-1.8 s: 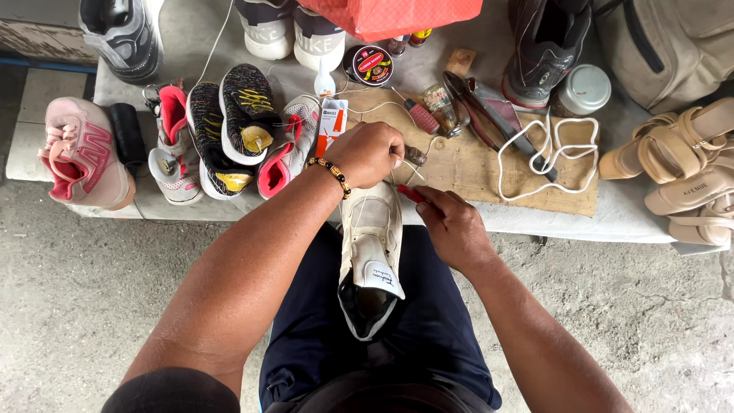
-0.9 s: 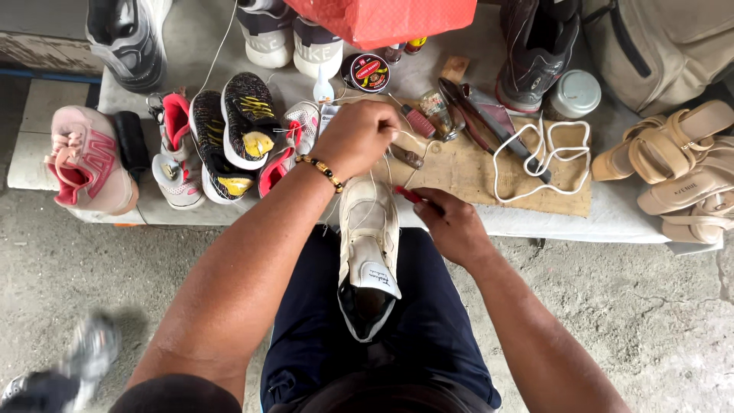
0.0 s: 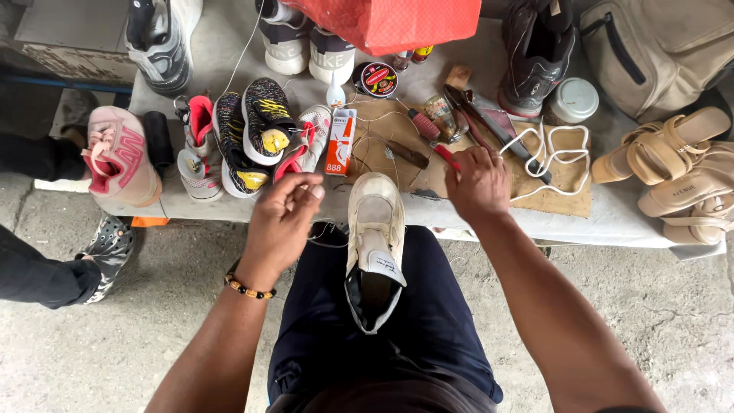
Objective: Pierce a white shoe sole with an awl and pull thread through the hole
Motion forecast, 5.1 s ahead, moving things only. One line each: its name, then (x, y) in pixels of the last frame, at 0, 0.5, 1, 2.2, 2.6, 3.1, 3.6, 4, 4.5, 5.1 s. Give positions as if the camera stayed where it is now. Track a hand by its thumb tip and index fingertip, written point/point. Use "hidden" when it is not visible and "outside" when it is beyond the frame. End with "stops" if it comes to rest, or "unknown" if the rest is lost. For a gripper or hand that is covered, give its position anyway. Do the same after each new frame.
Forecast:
red utility knife: (447, 156) (461, 166) stops
long white thread: (326, 233) (362, 243) (392, 281) (365, 225) (346, 186) (288, 141) (231, 281) (229, 405) (326, 350) (383, 338)
left hand: (314, 190)/(321, 180) (376, 240)/(382, 220) (351, 280)/(352, 275) (215, 105)/(221, 101) (219, 32)/(196, 4) outside/(142, 11) outside outside (195, 334)/(218, 299) (355, 332)/(366, 311)
right hand: (452, 169)/(455, 162) (372, 259)/(368, 265) (438, 284)/(424, 290) (504, 284)/(506, 289) (471, 298)/(467, 308) (465, 278)/(462, 288) (461, 279)/(460, 292) (460, 278)/(458, 291) (403, 327)/(400, 329) (423, 332)/(419, 328)

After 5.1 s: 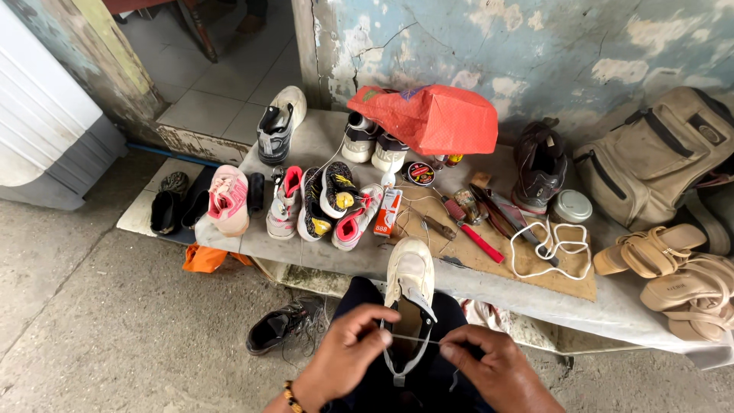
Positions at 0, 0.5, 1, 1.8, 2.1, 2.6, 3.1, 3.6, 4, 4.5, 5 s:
white sneaker: (409, 301) (409, 301) (408, 292) (400, 329) (411, 329) (419, 337) (413, 355) (420, 344) (419, 316) (416, 342) (413, 343)
awl with a brown handle: (438, 227) (438, 227) (429, 225) (487, 294) (500, 319) (509, 331) (499, 345) (504, 356) (505, 344) (526, 362) (520, 368)
long white thread: (413, 340) (277, 275) (429, 269) stops
left hand: (389, 337)/(400, 320) (316, 297)/(323, 291) (444, 335)/(422, 333) (393, 355)/(396, 343) (387, 363)/(389, 361) (405, 345)/(393, 358) (410, 379)/(401, 372) (416, 342)/(398, 345) (492, 362)/(484, 338) (478, 355)/(462, 321) (468, 329)/(461, 316)
right hand: (445, 349)/(440, 349) (485, 282)/(484, 289) (436, 232)/(436, 217) (487, 294)/(475, 294) (491, 318)/(479, 303) (499, 328)/(492, 320) (482, 351)/(485, 327) (490, 365)/(492, 344) (506, 354)/(496, 341) (522, 365)/(509, 338) (517, 370)/(500, 344)

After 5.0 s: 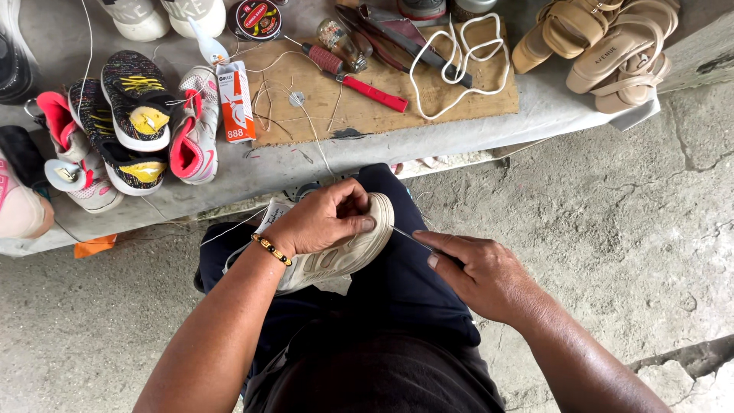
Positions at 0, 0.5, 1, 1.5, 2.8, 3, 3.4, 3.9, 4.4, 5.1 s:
white sneaker: (327, 255) (327, 256) (330, 255) (329, 255) (324, 249) (324, 255) (337, 252) (337, 252) (340, 252) (292, 280)
awl with a brown handle: (436, 251) (433, 246) (438, 242) (436, 240) (421, 225) (421, 232) (433, 233) (429, 233) (425, 230) (463, 218)
long white thread: (233, 227) (233, 227) (233, 227) (233, 227) (233, 227) (233, 227) (233, 227) (233, 227) (233, 227) (272, 225)
left hand: (375, 223)/(365, 208) (377, 228)/(367, 211) (380, 229)/(370, 214) (385, 232)/(372, 218) (264, 244)/(269, 244) (295, 261)/(308, 263) (347, 231)/(356, 232) (350, 237)/(363, 236) (346, 237)/(359, 242) (292, 187)/(330, 239)
right hand: (433, 254)/(412, 228) (427, 249)/(410, 224) (432, 242)/(412, 219) (433, 240)/(414, 222) (434, 230)/(410, 218) (435, 236)/(409, 225) (439, 236)/(414, 224) (440, 240)/(416, 231) (418, 231)/(402, 228) (363, 256)/(325, 187)

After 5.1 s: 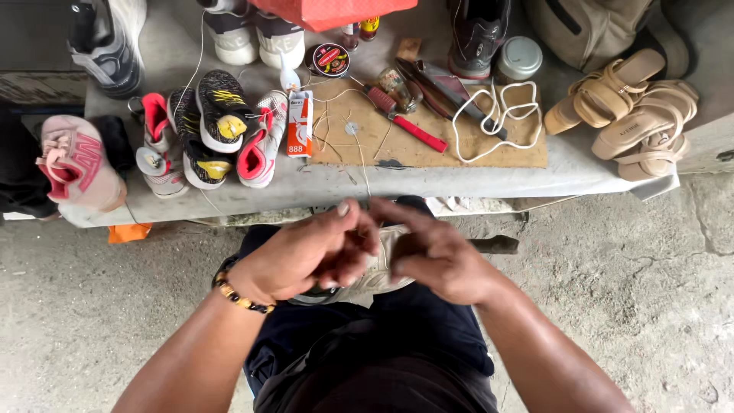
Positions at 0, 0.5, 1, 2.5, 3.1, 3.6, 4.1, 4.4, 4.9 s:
white sneaker: (361, 275) (361, 275) (361, 275) (358, 267) (357, 263) (353, 261) (359, 281) (361, 291) (376, 287)
awl with a brown handle: (493, 244) (493, 244) hidden (459, 245) (464, 235) (555, 247) (444, 244) (456, 243) (481, 256)
long white thread: (342, 226) (372, 221) (369, 216) (295, 246) (453, 233) (493, 214) (442, 230) (430, 240) (282, 259)
left hand: (353, 198)/(374, 249) (361, 217)/(382, 211) (316, 221)/(321, 216) (357, 263)/(361, 260) (345, 291)/(353, 284) (370, 275)/(380, 264) (356, 252)/(379, 258) (355, 253)/(377, 265) (357, 246)/(376, 268)
right hand: (398, 270)/(373, 205) (399, 244)/(381, 216) (421, 212)/(413, 210) (448, 245)/(441, 243) (439, 243)/(484, 243) (617, 198)/(577, 222) (418, 237)/(417, 215) (445, 236)/(436, 231) (476, 249)/(457, 276)

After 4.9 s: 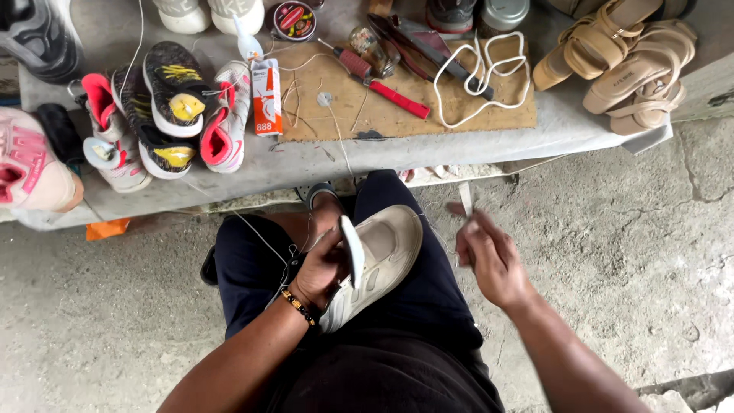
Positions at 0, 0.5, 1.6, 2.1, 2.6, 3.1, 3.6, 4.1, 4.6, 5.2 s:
white sneaker: (365, 264) (364, 263) (368, 264) (367, 269) (366, 268) (352, 258) (339, 263) (346, 256) stops
awl with a brown handle: (471, 227) (454, 243) (438, 225) (442, 233) (432, 234) (443, 221) (447, 219) (443, 222) (426, 225) (419, 224)
long white thread: (270, 247) (270, 247) (270, 247) (270, 247) (270, 247) (270, 247) (279, 265) (258, 236) (243, 240) (243, 240)
left hand: (343, 223)/(364, 245) (354, 219)/(373, 230) (348, 224)/(383, 238) (352, 232)/(377, 245) (354, 234)/(376, 246) (361, 219)/(388, 231) (252, 281)/(252, 276) (317, 282)/(325, 272) (358, 240)/(365, 245) (349, 254)/(353, 258)
right hand: (467, 220)/(448, 248) (453, 243)/(433, 224) (443, 222)/(419, 222) (443, 234)/(417, 233) (438, 244)/(419, 237) (434, 224)/(419, 220) (436, 227)/(424, 218) (434, 228)/(423, 219) (429, 221)/(425, 227) (420, 227)/(423, 227)

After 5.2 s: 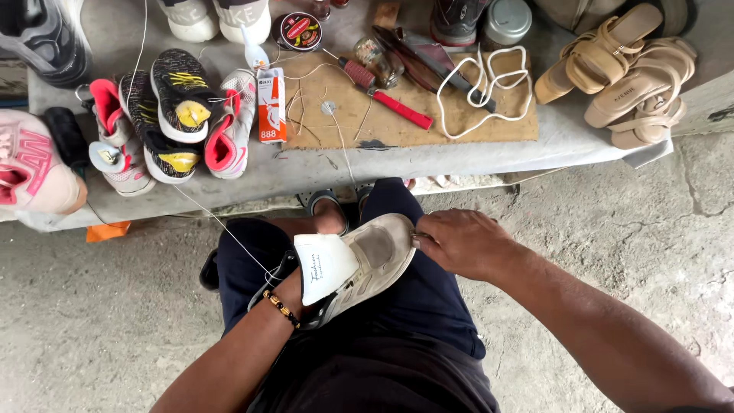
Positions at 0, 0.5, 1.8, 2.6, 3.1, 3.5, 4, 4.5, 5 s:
awl with a brown handle: (421, 237) (437, 245) (453, 244) (494, 275) (626, 263) (427, 232) (474, 242) (506, 267) (486, 284)
long white thread: (243, 249) (245, 253) (274, 278) (443, 231) (490, 220) (418, 229) (430, 233) (447, 243) (438, 236)
left hand: (349, 265)/(354, 269) (362, 266)/(365, 271) (258, 282)/(239, 310) (265, 303)/(252, 316) (301, 301)/(307, 297) (304, 298)/(323, 278) (309, 285)/(317, 274) (320, 281)/(315, 286) (291, 286)/(269, 305)
right hand: (422, 241)/(425, 240) (419, 241)/(428, 256) (440, 244)/(426, 238) (489, 247)/(478, 239) (714, 237)/(728, 178) (426, 245)/(415, 212) (457, 241)/(463, 262) (486, 251)/(495, 275) (492, 247)/(495, 274)

